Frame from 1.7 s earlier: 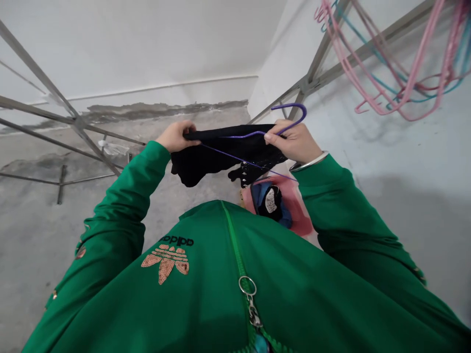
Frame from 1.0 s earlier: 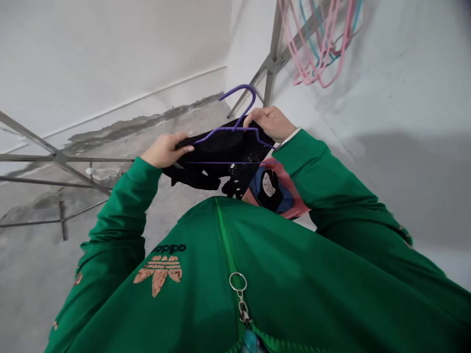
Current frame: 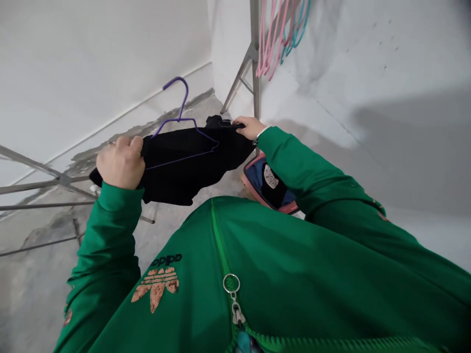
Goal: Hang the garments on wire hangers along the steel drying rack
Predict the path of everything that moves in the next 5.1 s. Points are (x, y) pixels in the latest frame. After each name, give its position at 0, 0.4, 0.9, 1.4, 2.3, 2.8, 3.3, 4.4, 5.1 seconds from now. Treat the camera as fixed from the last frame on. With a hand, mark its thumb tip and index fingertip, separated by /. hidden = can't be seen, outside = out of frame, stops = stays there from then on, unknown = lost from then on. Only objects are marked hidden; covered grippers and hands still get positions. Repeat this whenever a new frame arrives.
black studded top: (184, 165) (180, 168) (186, 156) (185, 169) (184, 168) (188, 167) (191, 168) (178, 157) (187, 155)
purple wire hanger: (180, 129) (181, 124) (183, 127) (169, 139) (165, 135) (174, 129) (176, 125) (178, 101) (176, 121)
left hand: (138, 151)/(142, 149) (138, 152)/(142, 143) (147, 154)/(149, 147) (131, 162)/(135, 158) (123, 153)/(124, 148) (141, 174)/(136, 168) (146, 180)/(147, 177) (127, 172)/(128, 174) (138, 153)/(138, 145)
right hand: (237, 131)/(231, 126) (222, 176)/(219, 172) (218, 136)/(223, 141) (210, 139)/(210, 140) (207, 134)/(208, 136) (214, 126)/(217, 129) (215, 123)/(217, 124) (218, 118)/(219, 119) (216, 126)/(214, 126)

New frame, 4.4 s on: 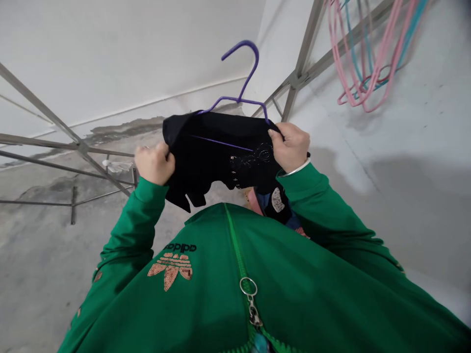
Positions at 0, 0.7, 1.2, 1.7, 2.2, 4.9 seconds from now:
black studded top: (219, 155) (227, 155) (238, 175) (214, 168) (151, 174) (103, 164)
purple wire hanger: (237, 106) (228, 123) (257, 130) (200, 135) (81, 125) hidden
left hand: (169, 155)/(168, 158) (181, 141)/(181, 133) (196, 139)/(191, 138) (153, 134)/(152, 135) (108, 189)/(107, 184) (251, 204)/(249, 207)
right hand: (270, 131)/(266, 131) (267, 137)/(261, 137) (295, 165)/(292, 166) (244, 165)/(244, 172) (142, 155)/(149, 162) unknown

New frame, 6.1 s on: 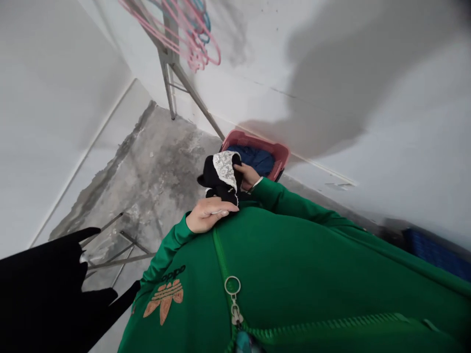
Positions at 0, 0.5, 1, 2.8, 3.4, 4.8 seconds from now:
black top with white lace collar: (223, 176) (153, 172) (113, 199) (152, 219) (149, 243) (137, 222)
left hand: (229, 214)/(238, 216) (100, 196)/(104, 194) (121, 218)/(114, 214) (121, 236)/(120, 232) (132, 240)/(140, 236) (109, 216)/(115, 217)
right hand: (229, 166)/(229, 164) (161, 137)/(162, 133) (66, 182)/(64, 183) unknown

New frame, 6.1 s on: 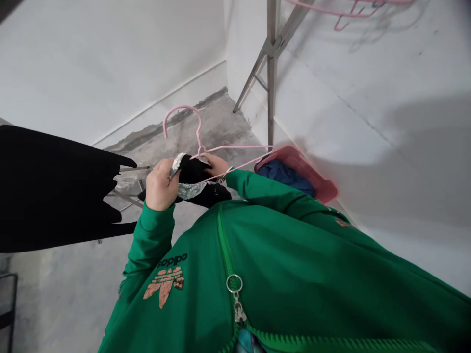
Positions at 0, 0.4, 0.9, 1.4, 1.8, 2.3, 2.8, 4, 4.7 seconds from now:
black top with white lace collar: (195, 178) (199, 177) (208, 175) (205, 170) (208, 170) (206, 166) (198, 170) (203, 169) (175, 174)
pink wire hanger: (210, 155) (190, 162) (191, 159) (191, 152) (189, 163) (180, 158) (179, 161) (192, 144) (169, 154)
left hand: (176, 167)/(178, 161) (162, 172)/(163, 168) (176, 166)/(176, 156) (175, 160)/(175, 153) (184, 166)/(186, 162) (169, 163)/(167, 154) (169, 162)/(169, 155) (164, 165)/(166, 160) (120, 165)/(130, 163)
right hand: (205, 169)/(199, 158) (234, 154)/(230, 140) (244, 153)/(239, 149) (245, 153)/(240, 147) (245, 143)/(240, 143) (245, 148)/(240, 138) (229, 150)/(223, 143) (229, 134)/(229, 133) (209, 173)/(213, 176)

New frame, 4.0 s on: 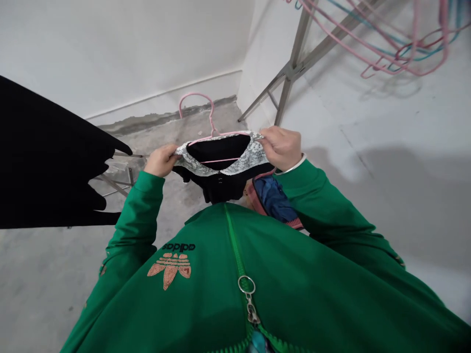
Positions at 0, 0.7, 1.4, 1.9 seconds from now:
black top with white lace collar: (221, 167) (196, 166) (84, 175) (37, 166)
pink wire hanger: (215, 139) (194, 144) outside outside
left hand: (179, 155)/(181, 151) (135, 145)/(145, 145) (102, 206)/(102, 201) (108, 219)/(113, 215)
right hand: (259, 137)/(254, 137) (237, 171)/(235, 176) (44, 146)/(60, 148) (19, 156)/(38, 160)

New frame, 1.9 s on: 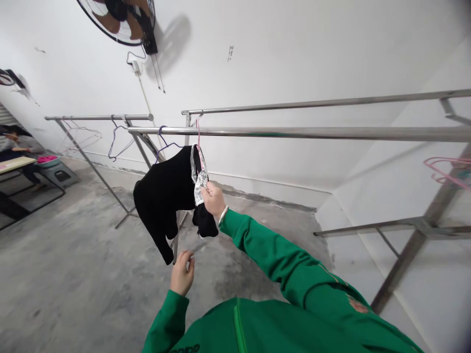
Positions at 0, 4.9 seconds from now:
black top with white lace collar: (203, 196) (199, 184)
left hand: (193, 257)/(195, 255) (364, 274)/(349, 242)

